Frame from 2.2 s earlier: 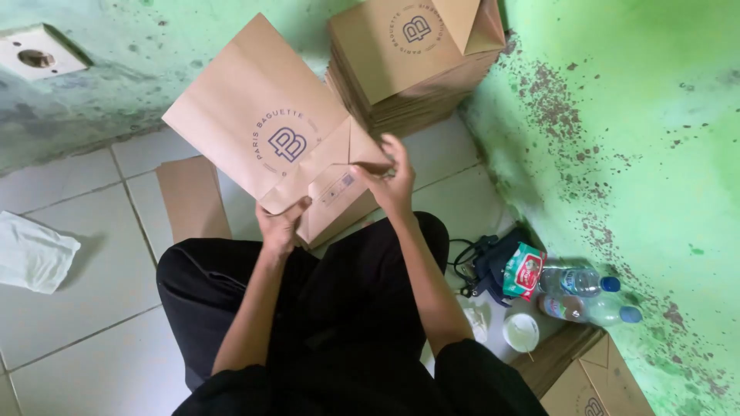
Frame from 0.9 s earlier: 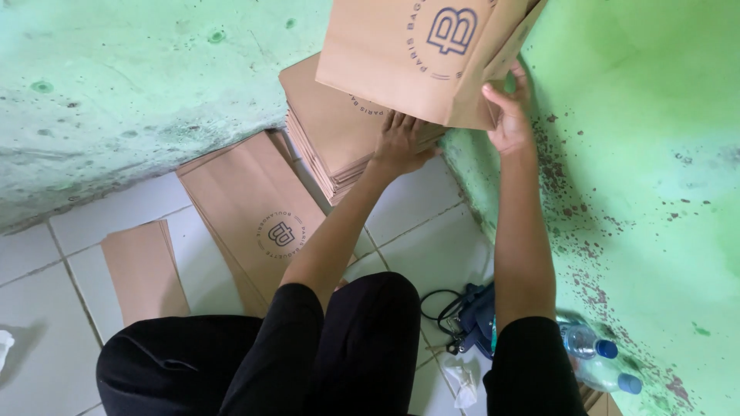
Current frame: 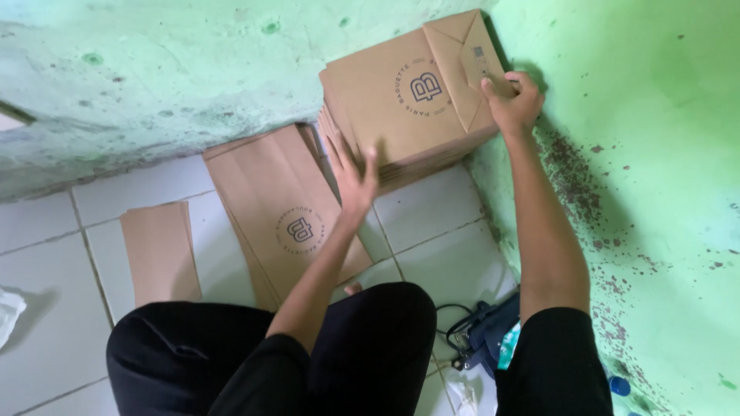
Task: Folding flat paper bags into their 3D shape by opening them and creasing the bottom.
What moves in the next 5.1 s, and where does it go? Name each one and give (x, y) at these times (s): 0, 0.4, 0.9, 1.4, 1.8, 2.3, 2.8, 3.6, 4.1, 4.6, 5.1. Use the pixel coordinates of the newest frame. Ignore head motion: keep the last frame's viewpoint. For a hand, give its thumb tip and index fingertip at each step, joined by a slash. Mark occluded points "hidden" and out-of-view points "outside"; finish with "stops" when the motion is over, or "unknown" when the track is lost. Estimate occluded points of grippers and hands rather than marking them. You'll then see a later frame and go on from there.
brown paper bag with logo and folded bottom: (414, 90) (405, 96) (416, 117) stops
brown paper bag with logo and open ends: (287, 206) (287, 206) (287, 206) (292, 212) (289, 217) (239, 189) (264, 249) (228, 299) (240, 292) (311, 253) (303, 251)
left hand: (373, 150)/(331, 130) (369, 153)/(360, 122) (339, 170)/(318, 146) (291, 273)/(266, 253) (291, 273)/(266, 252) (233, 272)/(228, 261) (238, 252)/(179, 221) (259, 399)/(249, 364) (211, 412)/(209, 400) (270, 371)/(271, 364) (261, 357)/(246, 337)
right hand: (483, 80)/(502, 75) (474, 90)/(478, 79) (352, 197)/(348, 193) (335, 250)/(351, 226) (337, 242)/(335, 235) (337, 276)/(343, 266) (281, 311)/(291, 317) (250, 388)/(253, 359) (272, 357)/(262, 366) (326, 309)/(305, 291) (318, 309)/(310, 290)

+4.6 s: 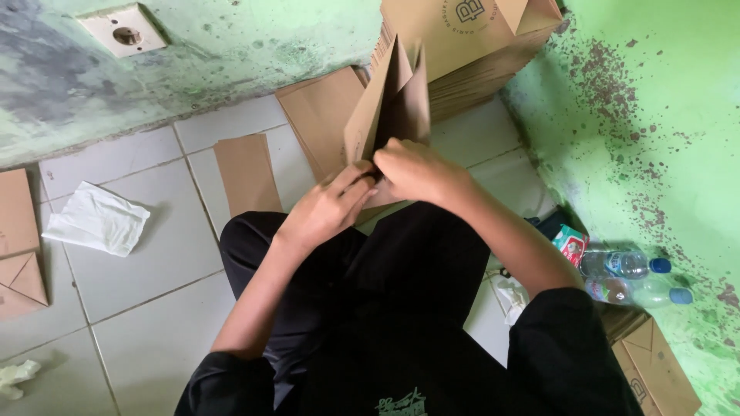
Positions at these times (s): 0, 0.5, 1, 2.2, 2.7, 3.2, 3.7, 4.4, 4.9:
brown paper bag with logo and open ends: (390, 121) (382, 123) (367, 136) (383, 133) (386, 134) (365, 136) (308, 152) (303, 147) (299, 145)
left hand: (373, 188)/(374, 184) (361, 187)/(352, 165) (350, 216)/(325, 208) (354, 195)/(346, 179) (347, 192)/(341, 186) (339, 209)/(325, 209) (378, 224)/(371, 221) (325, 194)/(331, 203) (320, 201)/(320, 214)
right hand: (398, 180)/(379, 168) (392, 180)/(383, 169) (398, 214)/(403, 193) (392, 195)/(394, 180) (389, 197)/(392, 184) (379, 207)/(380, 200) (385, 211)/(373, 215) (328, 210)/(339, 181) (324, 209)/(321, 215)

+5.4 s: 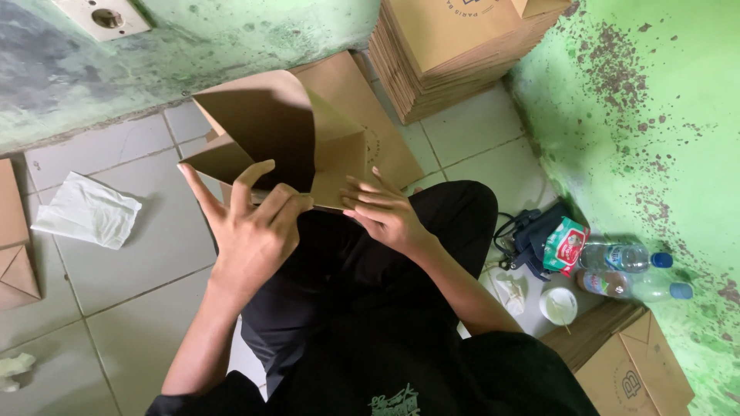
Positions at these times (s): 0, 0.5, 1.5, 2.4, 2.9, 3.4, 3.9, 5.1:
brown paper bag with logo and open ends: (283, 141) (356, 117) (366, 142) (374, 157) (365, 159) (378, 157) (380, 159) (358, 149)
left hand: (286, 190)/(295, 207) (370, 206)/(341, 209) (371, 203)/(359, 193) (361, 202)/(354, 201) (354, 204)/(339, 204) (307, 161)/(310, 174) (396, 230)/(374, 170) (342, 207)/(325, 203)
right hand: (345, 206)/(342, 203) (355, 205)/(353, 209) (369, 185)/(367, 184) (368, 200)/(361, 203) (380, 203)/(421, 212) (418, 278)/(439, 224) (430, 213)/(395, 207) (405, 211)/(432, 200)

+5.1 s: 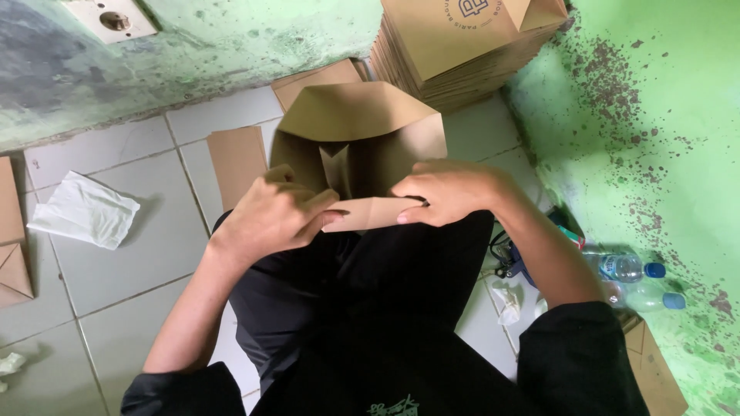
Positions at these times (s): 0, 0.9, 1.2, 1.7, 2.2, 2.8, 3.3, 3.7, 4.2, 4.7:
brown paper bag with logo and open ends: (358, 156) (361, 142) (358, 143) (344, 136) (348, 138) (346, 138) (316, 162) (328, 138) (330, 125) (330, 125)
left hand: (341, 212)/(324, 207) (348, 214)/(338, 202) (342, 215)/(334, 209) (326, 209)/(324, 207) (327, 209)/(324, 211) (318, 212)/(322, 209) (359, 235)/(353, 233) (315, 204)/(317, 186) (338, 204)/(343, 195) (319, 198)/(325, 203)
right hand: (402, 217)/(429, 207) (391, 181)/(383, 170) (380, 178)/(380, 175) (381, 201)/(384, 189) (380, 202)/(380, 199) (370, 200)/(368, 202) (402, 172)/(401, 168) (419, 147)/(397, 144) (344, 200)/(343, 188) (342, 199)/(339, 196)

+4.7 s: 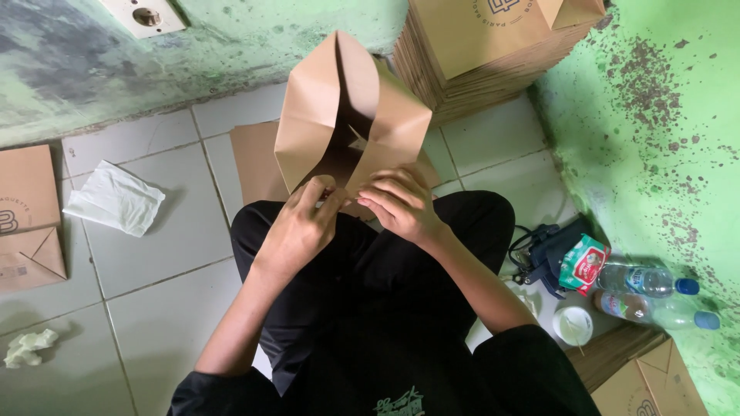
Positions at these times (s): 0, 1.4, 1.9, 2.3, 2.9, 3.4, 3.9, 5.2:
brown paper bag with logo and open ends: (349, 121) (321, 135) (346, 132) (388, 117) (362, 145) (368, 152) (365, 159) (339, 175)
left hand: (335, 194)/(341, 200) (312, 183)/(321, 196) (364, 199)/(353, 210) (330, 170)/(332, 171) (383, 201)/(371, 196) (379, 202)/(378, 201) (367, 208)/(358, 210) (399, 218)/(414, 154)
right hand: (359, 197)/(356, 194) (384, 198)/(383, 196) (368, 218)/(369, 223) (407, 194)/(391, 180) (387, 197)/(385, 192) (389, 203)/(383, 204) (426, 207)/(418, 208) (408, 197)/(424, 186)

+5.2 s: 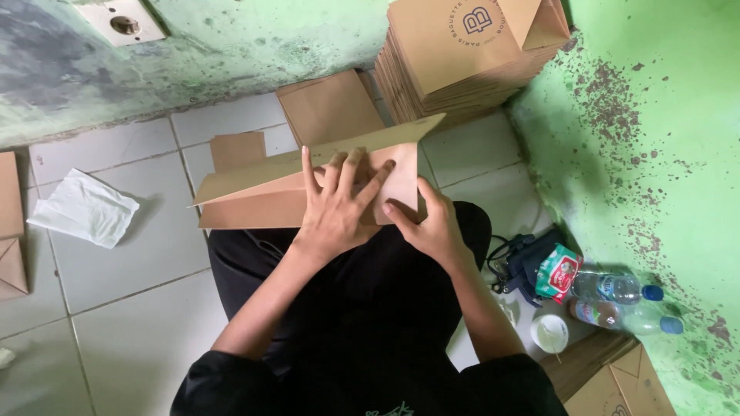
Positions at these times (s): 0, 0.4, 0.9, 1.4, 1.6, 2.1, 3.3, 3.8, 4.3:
brown paper bag with logo and open ends: (318, 185) (319, 199) (320, 197) (330, 204) (334, 206) (328, 212) (330, 187) (306, 203) (313, 203)
left hand: (378, 228)/(392, 165) (376, 237)/(375, 169) (365, 231)/(361, 175) (373, 218)/(370, 210) (364, 213)/(368, 203) (369, 206)/(363, 207) (335, 253)/(340, 226) (366, 235)/(373, 167) (365, 239)/(369, 168)
right hand: (386, 207)/(402, 196) (386, 208)/(387, 214) (376, 219)/(375, 200) (380, 213)/(383, 204) (383, 211)/(386, 219) (388, 213)/(373, 201) (426, 155)/(405, 163) (391, 204)/(399, 182) (381, 209)/(383, 218)

